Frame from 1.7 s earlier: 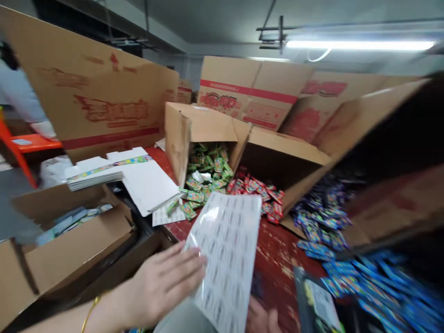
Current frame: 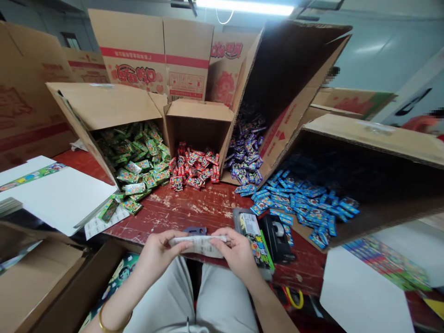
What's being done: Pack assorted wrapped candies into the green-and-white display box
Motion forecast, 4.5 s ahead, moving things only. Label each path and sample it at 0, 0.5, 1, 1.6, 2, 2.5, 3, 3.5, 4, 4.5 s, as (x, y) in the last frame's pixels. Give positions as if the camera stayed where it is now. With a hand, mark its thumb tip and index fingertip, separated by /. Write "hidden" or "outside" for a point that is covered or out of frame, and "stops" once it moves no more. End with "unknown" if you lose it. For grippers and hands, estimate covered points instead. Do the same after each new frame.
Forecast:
white sticker sheet: (200, 245) (186, 238) (200, 241) (193, 261) (203, 261) (197, 257) (204, 268) (199, 258) (200, 268) (201, 261)
left hand: (189, 244)/(188, 239) (175, 226)/(174, 227) (194, 258)/(194, 225) (192, 237)/(190, 232) (191, 239)/(191, 218) (189, 238)/(193, 228) (189, 233)/(195, 222) (198, 236)/(195, 235) (189, 225)/(182, 244) (189, 225)/(185, 232)
right hand: (211, 239)/(213, 238) (211, 243)/(221, 222) (206, 244)/(212, 228) (210, 240)/(211, 235) (214, 233)/(215, 230) (217, 248)/(202, 237) (220, 243)/(215, 243) (218, 229)/(222, 234) (224, 223)/(227, 236) (224, 222)/(225, 231)

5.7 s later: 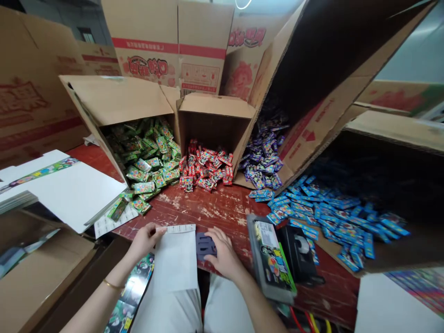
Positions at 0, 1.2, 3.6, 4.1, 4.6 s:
white sticker sheet: (176, 258) (209, 246) stops
round gray slotted stand: (205, 246) (220, 254) stops
green-and-black candy package: (272, 254) (274, 257) (278, 295) (247, 247) hidden
left hand: (166, 228)/(162, 234) (244, 299)/(260, 280) (217, 235)/(215, 234) (213, 234)/(213, 235) unknown
right hand: (210, 254)/(206, 237) (252, 224)/(249, 223) (216, 296)/(220, 299) (237, 232)/(231, 220) (251, 197)/(250, 188)

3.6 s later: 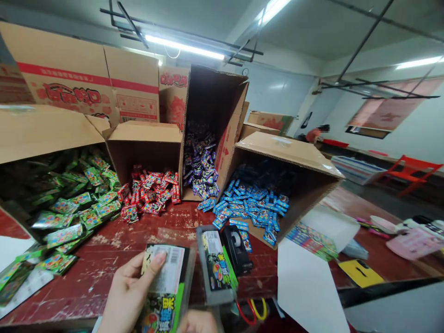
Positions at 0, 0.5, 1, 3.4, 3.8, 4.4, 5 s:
green-and-black candy package: (164, 291) (175, 280) hidden hidden (138, 319) outside (152, 320)
purple wrapped candy: hidden hidden hidden (204, 199) (188, 216) (152, 283) (154, 282)
right hand: outside (192, 248)/(187, 238) (203, 208)/(201, 200) (201, 195)/(203, 192) (185, 216)/(187, 207) (140, 277)/(136, 288) (160, 288)/(162, 275)

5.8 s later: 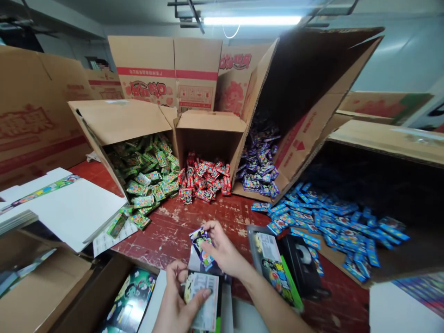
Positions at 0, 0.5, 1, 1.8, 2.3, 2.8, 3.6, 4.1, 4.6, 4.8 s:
green-and-black candy package: (202, 304) (201, 307) (187, 289) (195, 300) (191, 292) (188, 284) outside outside outside outside
purple wrapped candy: (202, 247) (200, 268) hidden hidden hidden hidden hidden hidden hidden hidden
red wrapped candy: hidden hidden (208, 199) (200, 261) hidden hidden hidden hidden hidden hidden
green wrapped candy: hidden hidden hidden hidden hidden (188, 208) (205, 269) (201, 277) hidden hidden
left hand: (205, 281)/(185, 265) (203, 284)/(190, 270) (189, 274)/(174, 260) (198, 285)/(180, 268) unknown
right hand: (204, 240)/(205, 227) (205, 258)/(207, 258) (209, 198)/(210, 200) (186, 258)/(187, 250) (172, 215)/(164, 211) (199, 205)/(196, 209) (199, 269)/(190, 257) (207, 294)/(205, 274) (206, 283)/(205, 282) (203, 282)/(202, 277)

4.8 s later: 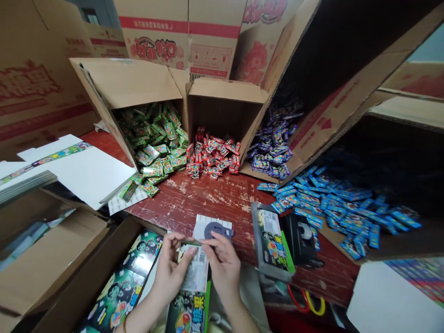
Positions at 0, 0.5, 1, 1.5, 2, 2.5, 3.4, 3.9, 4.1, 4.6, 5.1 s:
green-and-black candy package: (191, 291) (192, 292) (188, 266) (193, 266) (195, 261) (204, 256) (202, 236) (203, 293) (202, 297) (205, 296) (209, 293)
left hand: (192, 247)/(187, 237) (193, 245)/(194, 250) (201, 222)/(197, 222) (205, 225)/(200, 225) (201, 218)/(199, 222) (205, 215)/(205, 221) (201, 228)/(181, 206) (205, 251)/(197, 248) (204, 250)/(196, 239) (208, 257)/(205, 252) (213, 249)/(214, 255)
right hand: (206, 244)/(205, 241) (206, 246)/(204, 246) (227, 220)/(226, 216) (222, 224)/(221, 210) (225, 214)/(229, 200) (215, 222)/(215, 206) (226, 249)/(234, 223) (221, 257)/(236, 243) (225, 255)/(240, 240) (217, 261)/(228, 235) (225, 259)/(233, 237)

